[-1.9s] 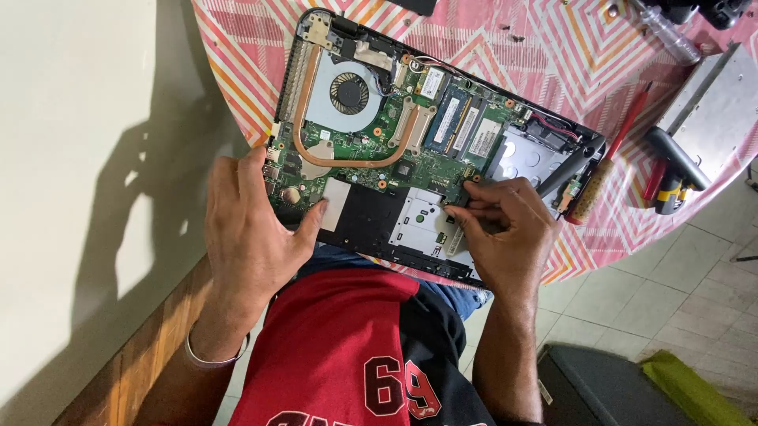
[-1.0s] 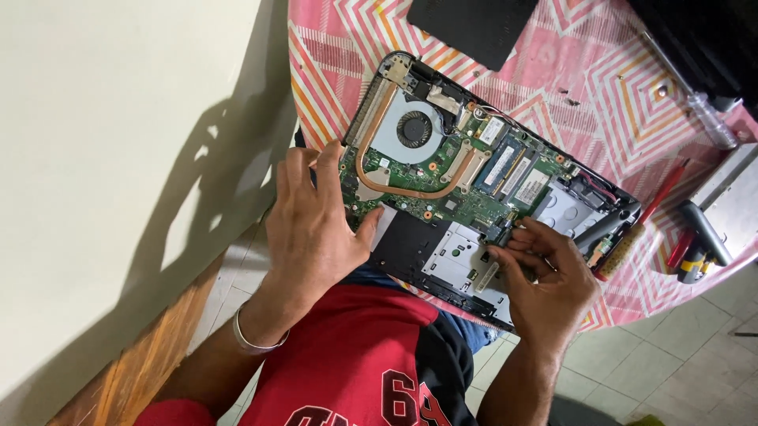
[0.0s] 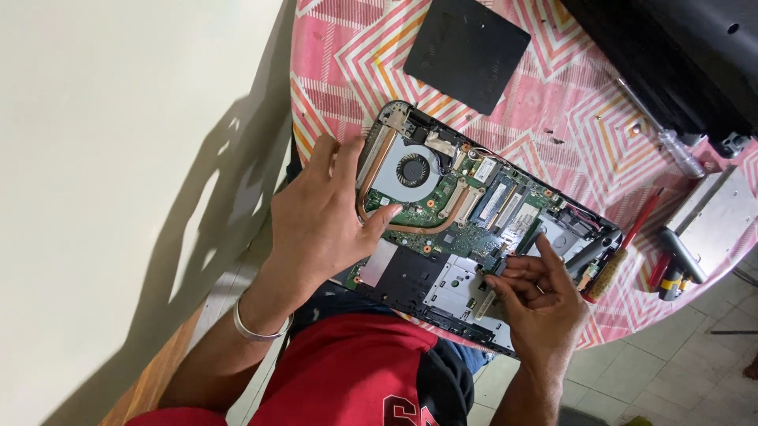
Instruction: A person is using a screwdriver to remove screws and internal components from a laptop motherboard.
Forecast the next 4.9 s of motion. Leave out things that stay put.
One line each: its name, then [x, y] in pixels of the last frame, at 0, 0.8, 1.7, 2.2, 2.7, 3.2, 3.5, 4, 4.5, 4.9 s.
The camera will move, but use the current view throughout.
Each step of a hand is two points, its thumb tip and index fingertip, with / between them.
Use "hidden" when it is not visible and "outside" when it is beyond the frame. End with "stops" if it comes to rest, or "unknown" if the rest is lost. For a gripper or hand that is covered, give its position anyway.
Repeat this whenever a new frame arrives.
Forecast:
left hand: [391, 204]/[360, 138] [387, 193]/[364, 146] [390, 192]/[366, 146] [423, 232]/[376, 148] [413, 232]/[378, 148] [403, 231]/[384, 147] [403, 231]/[383, 144] [400, 233]/[385, 135] [414, 238]/[393, 136] [438, 247]/[396, 138]
right hand: [491, 282]/[542, 238] [489, 280]/[533, 236] [483, 274]/[531, 233] [482, 276]/[524, 237] [480, 274]/[526, 241] [483, 275]/[529, 233] [485, 274]/[537, 231] [485, 276]/[522, 233] stops

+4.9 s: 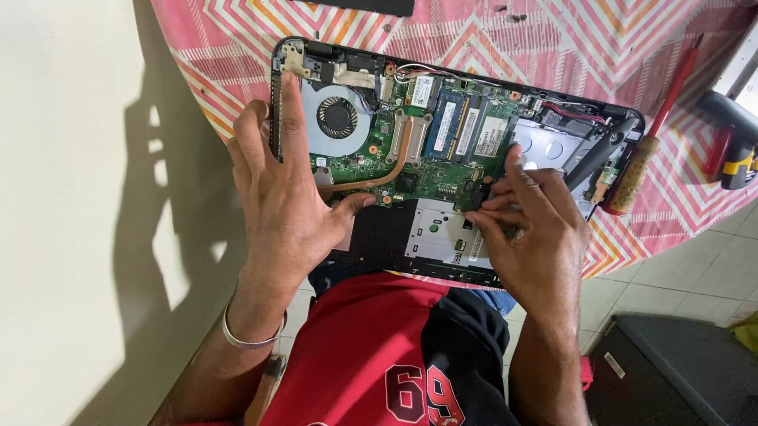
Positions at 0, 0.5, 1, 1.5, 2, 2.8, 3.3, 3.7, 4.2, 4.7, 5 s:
green laptop motherboard with fan and heat pipe: [396, 149] [395, 143] [397, 136] [396, 133] [394, 133] [401, 133] [409, 137] [400, 131] [406, 144] stops
red screwdriver with yellowish handle: [653, 135] [653, 135] [653, 135] [653, 135] [653, 135] [653, 135] [653, 135] [653, 135] [653, 135] [674, 117] [673, 133]
left hand: [388, 195]/[293, 85] [369, 196]/[291, 72] [356, 197]/[285, 80] [364, 193]/[293, 75] [366, 197]/[286, 76] [348, 187]/[291, 65] [349, 190]/[283, 66] [342, 178]/[274, 50] [339, 175]/[275, 64] [286, 131]/[288, 74] [303, 69]/[313, 41]
right hand: [472, 215]/[506, 153] [469, 210]/[506, 146] [473, 211]/[507, 156] [471, 206]/[473, 174] [474, 205]/[483, 175] [472, 205]/[487, 175] [510, 190]/[528, 140] outside [706, 190]/[739, 169] [639, 167]/[678, 130] [649, 175]/[681, 147]

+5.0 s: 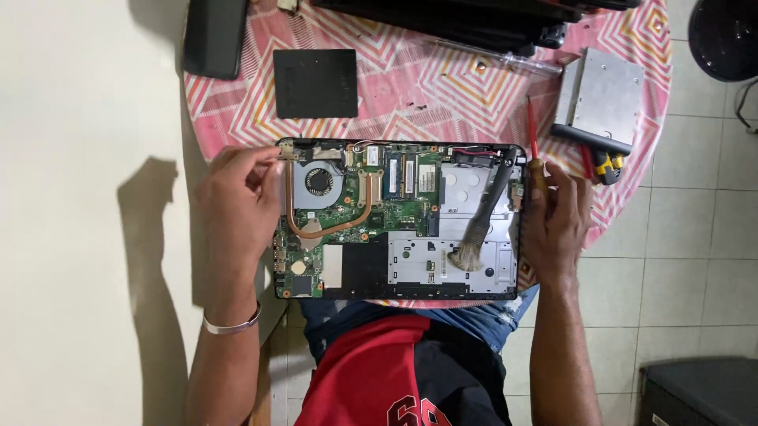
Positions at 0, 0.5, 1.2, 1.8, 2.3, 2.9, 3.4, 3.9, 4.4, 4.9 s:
red screwdriver with yellowish handle: [535, 159] [544, 169] [556, 175] [550, 172] [554, 170] [553, 169] [553, 168] [554, 170] [440, 288] [422, 287]
tiny screw: hidden hidden [389, 87] [272, 204] [325, 203] [350, 209] [352, 223] [353, 237] [355, 250] [360, 253]
left hand: [282, 168]/[286, 151] [421, 102]/[424, 100] [388, 96]/[381, 93] [271, 212]/[266, 202] [326, 208]/[319, 203] [341, 203]/[339, 210] [364, 244]/[368, 238] [359, 242]/[366, 234] [349, 254]/[352, 255] [354, 256]/[357, 255]
right hand: [535, 189]/[547, 166] [556, 193]/[556, 166] [567, 192]/[559, 171] [563, 197]/[553, 169] [568, 196]/[556, 168] [568, 195]/[559, 167] [569, 196]/[559, 165] [572, 196]/[560, 169] [460, 297]/[457, 284] [437, 301]/[432, 282]

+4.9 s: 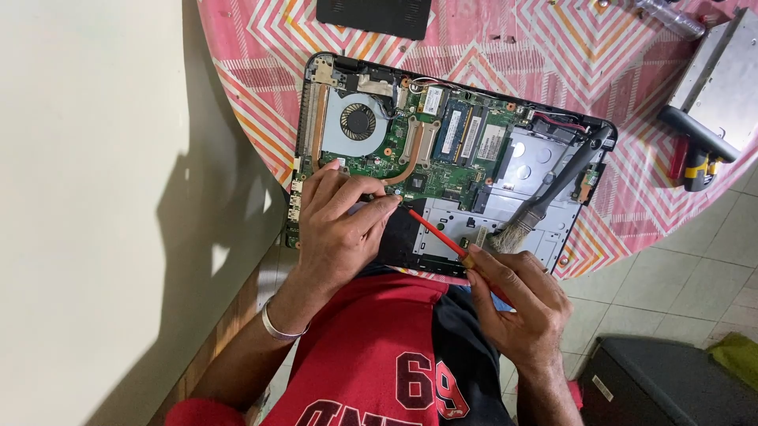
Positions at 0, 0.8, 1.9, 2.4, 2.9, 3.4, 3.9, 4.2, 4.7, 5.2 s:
red screwdriver with yellowish handle: [459, 252] [467, 254] [462, 240] [452, 232] [437, 212] [430, 212] [436, 213] [432, 207] [426, 216] [433, 207]
left hand: [390, 199]/[395, 200] [392, 203]/[400, 205] [395, 201]/[393, 201] [390, 200]/[387, 198] [405, 197]/[350, 146] [400, 196]/[329, 121] [404, 193]/[333, 124] [391, 198]/[339, 134] [418, 216]/[410, 200] [420, 225]/[419, 209]
right hand: [472, 271]/[475, 252] [479, 271]/[481, 254] [482, 256]/[478, 237] [469, 243]/[467, 227] [452, 218]/[458, 208] [445, 216]/[457, 214] [439, 225]/[457, 216] [420, 207]/[455, 198] [437, 227]/[410, 174] [428, 236]/[409, 220]

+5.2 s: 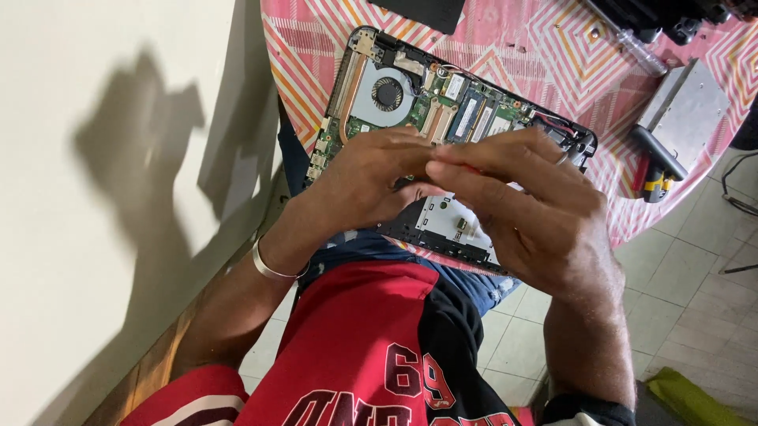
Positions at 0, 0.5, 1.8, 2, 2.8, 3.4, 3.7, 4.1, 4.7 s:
red screwdriver with yellowish handle: [456, 169] hidden [468, 186] [468, 191] [484, 196] [495, 199] [484, 215] [476, 212] [464, 207]
left hand: [435, 194]/[439, 176] [436, 186]/[451, 158] [460, 194]/[476, 88] [451, 210]/[498, 96] [453, 201]/[498, 100] [467, 202]/[497, 98] [459, 208]/[503, 117] [457, 215]/[522, 148] [440, 203]/[462, 114]
right hand: [452, 190]/[441, 168] [454, 184]/[444, 163] [444, 206]/[462, 180] [445, 202]/[463, 176] [473, 231]/[457, 213] [467, 204]/[494, 198] [483, 231]/[485, 213] [472, 239]/[469, 232] [442, 239]/[470, 221]

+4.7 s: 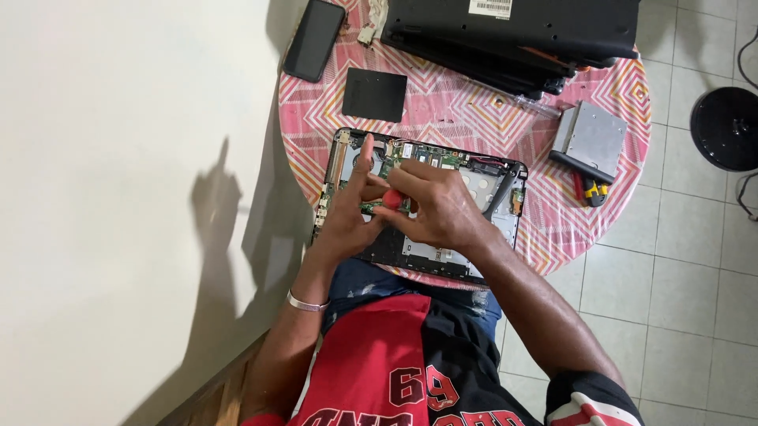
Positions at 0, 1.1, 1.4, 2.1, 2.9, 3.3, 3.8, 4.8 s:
red screwdriver with yellowish handle: [391, 199] [383, 203] [396, 193] [420, 194] [477, 223] [529, 209] [547, 216] [538, 219]
black-handled cleaning brush: [499, 198] [499, 198] [499, 198] [499, 198] [483, 216] [539, 205] [525, 208] [520, 207]
left hand: [387, 213]/[368, 144] [387, 212]/[370, 141] [391, 211]/[380, 139] [385, 202]/[386, 144] [354, 232]/[323, 168] [340, 223]/[326, 160] [384, 130]/[387, 126] [444, 135]/[435, 135]
right hand: [376, 215]/[391, 200] [378, 204]/[377, 199] [374, 199]/[401, 195] [417, 185]/[442, 191] [475, 225]/[476, 215] [527, 223]/[528, 211] [532, 214]/[534, 206] [526, 219]/[530, 214]

